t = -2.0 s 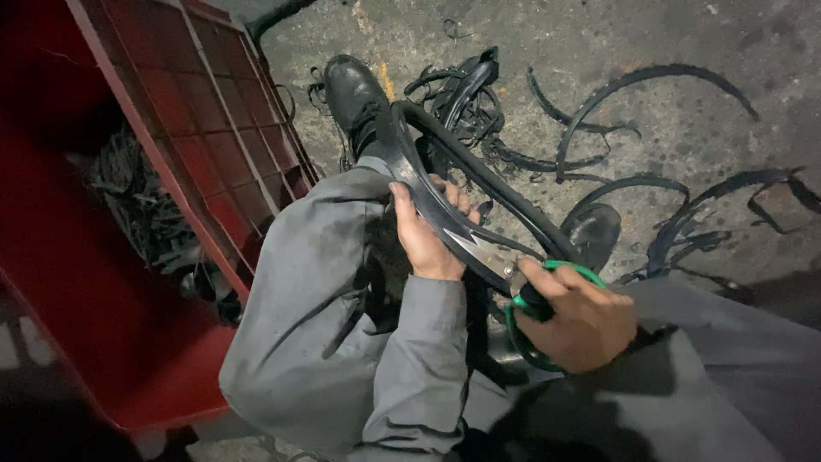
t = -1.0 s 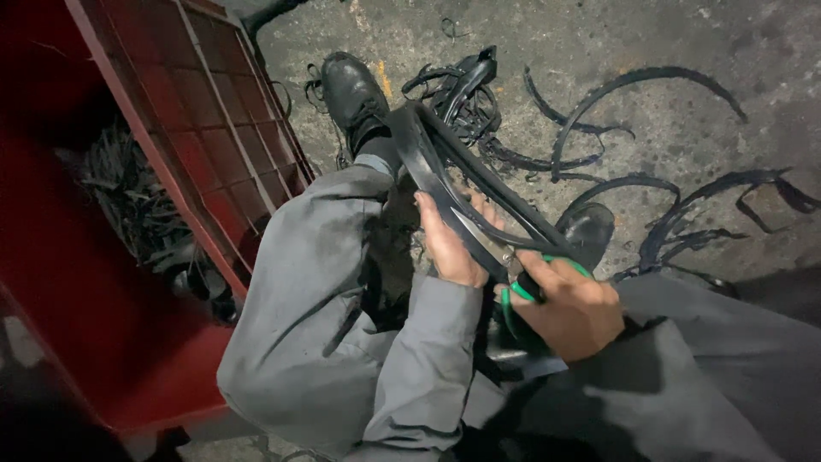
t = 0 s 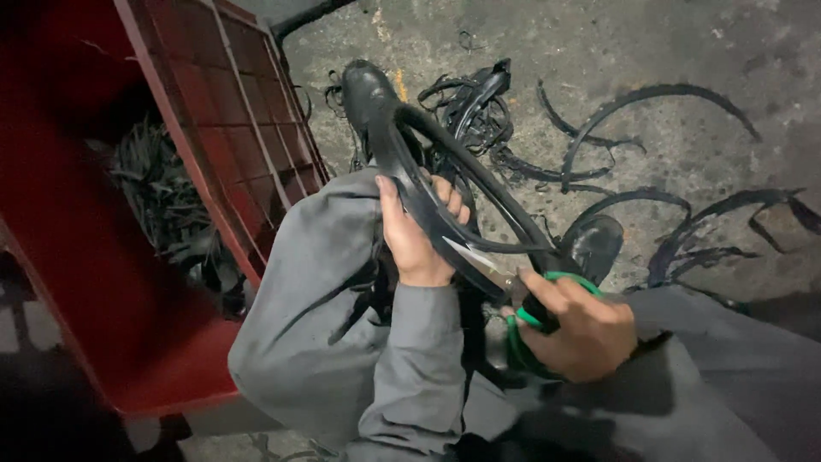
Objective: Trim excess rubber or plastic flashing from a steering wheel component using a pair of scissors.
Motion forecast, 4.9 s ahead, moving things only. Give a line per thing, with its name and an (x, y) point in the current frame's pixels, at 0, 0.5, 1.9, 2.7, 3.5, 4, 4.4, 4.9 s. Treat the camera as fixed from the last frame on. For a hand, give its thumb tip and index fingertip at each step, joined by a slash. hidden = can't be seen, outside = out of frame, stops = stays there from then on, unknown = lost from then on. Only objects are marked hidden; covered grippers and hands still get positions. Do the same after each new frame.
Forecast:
black rubber ring: (426, 208) (433, 204) (452, 196) (442, 206) (444, 207) (435, 212) (418, 214) (427, 214)
green-handled scissors: (516, 289) (517, 279) (520, 270) (522, 280) (520, 278) (515, 278) (517, 294) (516, 290)
left hand: (373, 180)/(426, 185) (387, 185)/(439, 189) (426, 196)/(475, 194) (390, 180)/(447, 178) (402, 195)/(454, 194) (386, 184)/(435, 172) (372, 187)/(422, 179) (380, 191)/(429, 180)
right hand: (511, 320)/(525, 271) (507, 309)/(525, 261) (501, 299)/(529, 250) (510, 306)/(528, 273) (520, 310)/(525, 255) (508, 309)/(527, 257) (522, 331)/(526, 268) (520, 331)/(516, 276)

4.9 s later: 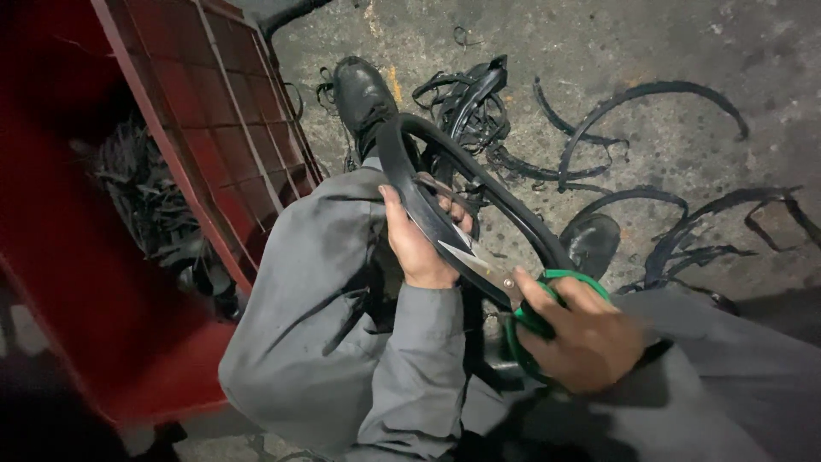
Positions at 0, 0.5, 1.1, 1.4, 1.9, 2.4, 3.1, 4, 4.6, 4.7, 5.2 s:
black rubber ring: (425, 212) (424, 207) (431, 207) (444, 206) (448, 201) (423, 219) (412, 205) (418, 200) (436, 194) (437, 193) (426, 202)
green-handled scissors: (514, 289) (509, 286) (515, 285) (514, 278) (514, 268) (507, 288) (507, 286) (499, 275) stops
left hand: (378, 189)/(427, 178) (384, 189)/(435, 185) (391, 190)/(439, 181) (411, 198)/(462, 196) (419, 199)/(464, 192) (367, 175)/(422, 174) (368, 183)/(416, 173) (387, 186)/(434, 181) (411, 198)/(458, 192) (414, 199)/(460, 189) (381, 179)/(436, 175)
right hand: (518, 329)/(515, 274) (518, 329)/(510, 302) (513, 321)/(520, 264) (504, 312)/(519, 258) (503, 304)/(511, 267) (499, 317)/(507, 279) (501, 320)/(513, 267) (487, 307)/(500, 260) (490, 300)/(504, 263) stops

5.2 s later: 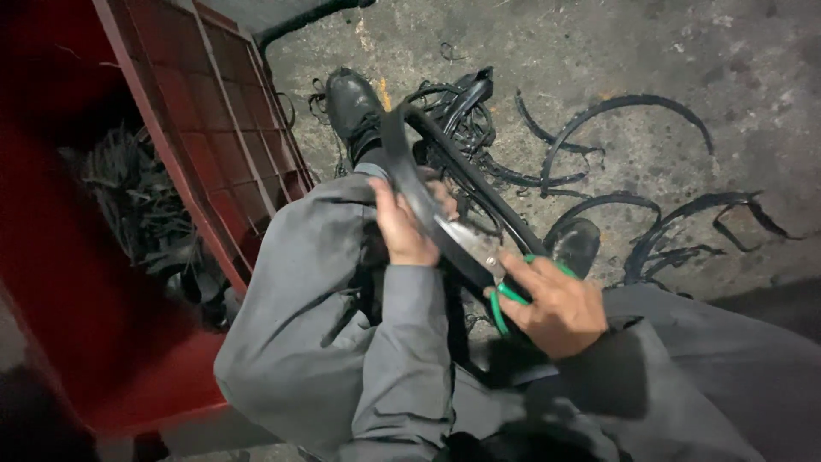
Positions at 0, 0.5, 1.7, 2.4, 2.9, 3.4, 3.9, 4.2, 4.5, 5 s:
black rubber ring: (423, 205) (401, 210) (416, 198) (442, 191) (421, 204) (398, 209) (412, 205) (416, 203) (420, 198) (409, 206)
green-handled scissors: (498, 269) (497, 285) (498, 276) (506, 259) (500, 274) (502, 286) (500, 280) (499, 279) (500, 271) (500, 279)
left hand: (380, 183)/(433, 178) (357, 191)/(403, 180) (386, 193)/(432, 186) (425, 205)/(465, 199) (374, 181)/(427, 171) (354, 195)/(398, 175) (373, 196)/(418, 180) (382, 199)/(426, 180) (393, 200)/(436, 183) (374, 198)/(415, 182)
right hand: (492, 295)/(502, 259) (496, 318)/(500, 262) (484, 304)/(502, 252) (491, 288)/(509, 233) (492, 301)/(503, 252) (507, 318)/(503, 260) (489, 311)/(502, 258) (488, 305)/(504, 256) (490, 295)/(507, 251) (499, 305)/(506, 251)

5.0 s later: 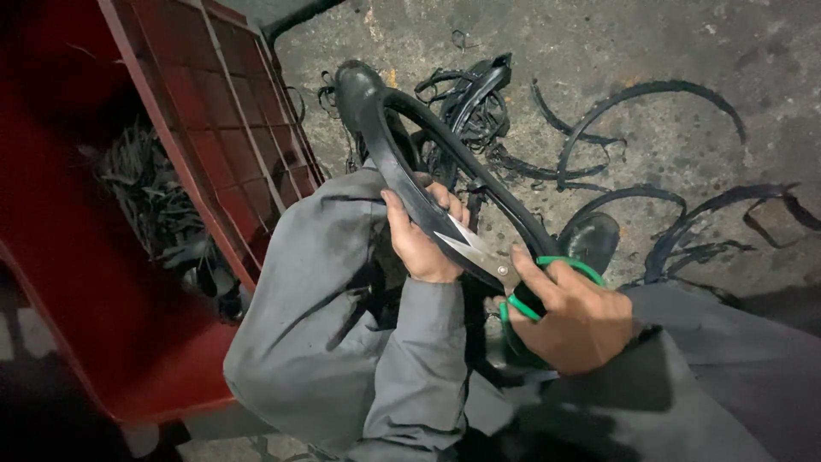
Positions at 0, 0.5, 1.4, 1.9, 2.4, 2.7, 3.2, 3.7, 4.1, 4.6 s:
black rubber ring: (417, 201) (422, 197) (420, 201) (431, 195) (441, 190) (445, 190) (403, 210) (407, 205) (419, 199) (422, 195)
green-handled scissors: (508, 276) (508, 273) (507, 275) (513, 270) (514, 264) (521, 262) (512, 291) (516, 288) (511, 277) (508, 273)
left hand: (381, 193)/(422, 177) (392, 197)/(435, 179) (384, 190)/(433, 184) (400, 195)/(449, 187) (420, 199)/(465, 194) (410, 189)/(446, 178) (360, 193)/(410, 177) (368, 193)/(415, 179) (386, 195)/(433, 184) (394, 191)/(440, 183)
right hand: (507, 301)/(514, 247) (496, 298)/(514, 251) (501, 302)/(513, 254) (495, 296)/(518, 252) (497, 290)/(522, 245) (505, 288)/(528, 244) (501, 315)/(516, 269) (507, 310)/(519, 264) (494, 300)/(513, 254) (489, 296)/(515, 257)

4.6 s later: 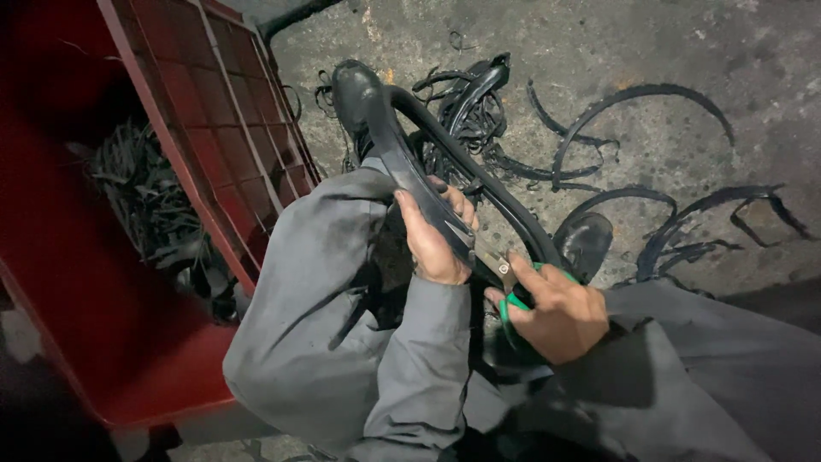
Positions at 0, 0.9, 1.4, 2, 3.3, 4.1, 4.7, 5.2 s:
black rubber ring: (422, 196) (423, 209) (405, 218) (428, 199) (437, 195) (408, 204) (420, 197) (426, 196)
green-handled scissors: (508, 273) (581, 235) (518, 265) (495, 266) (502, 256) (502, 274) stops
left hand: (394, 193)/(440, 184) (386, 186)/(437, 196) (360, 196)/(399, 184) (408, 209)/(445, 196) (421, 207)/(458, 191) (373, 200)/(427, 192) (395, 205)/(449, 200) (403, 205)/(456, 201)
right hand: (490, 297)/(515, 256) (562, 254)/(576, 234) (511, 294)/(530, 238) (484, 297)/(498, 245) (492, 288)/(508, 237) (503, 311)/(504, 248) (485, 298)/(500, 244) (491, 294)/(506, 266)

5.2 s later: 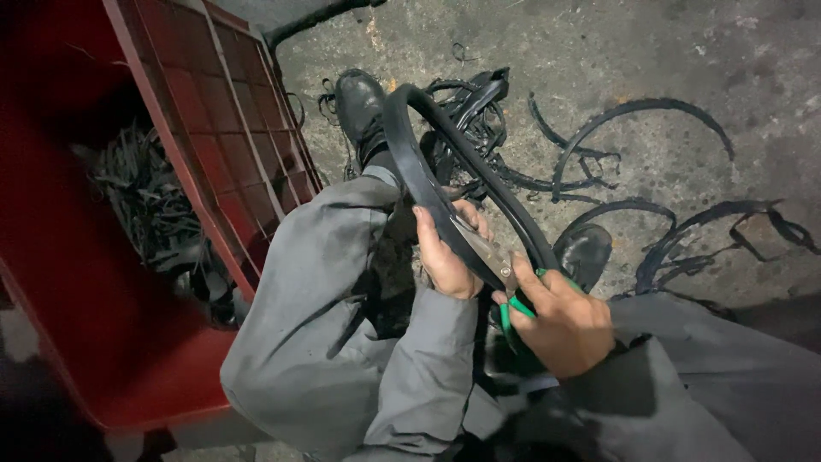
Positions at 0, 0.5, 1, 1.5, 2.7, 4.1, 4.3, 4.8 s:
black rubber ring: (434, 203) (423, 205) (440, 200) (440, 202) (441, 208) (443, 204) (444, 202) (454, 199)
left hand: (410, 211)/(464, 209) (390, 196)/(436, 186) (411, 205)/(457, 197) (414, 206)/(461, 199) (414, 208)/(461, 199) (411, 201)/(455, 192) (415, 200)/(459, 193) (431, 203)/(475, 198)
right hand: (497, 303)/(513, 276) (494, 313)/(514, 265) (495, 300)/(518, 251) (494, 300)/(518, 253) (499, 313)/(508, 257) (505, 315)/(519, 264) (504, 314)/(520, 262) (504, 305)/(521, 257)

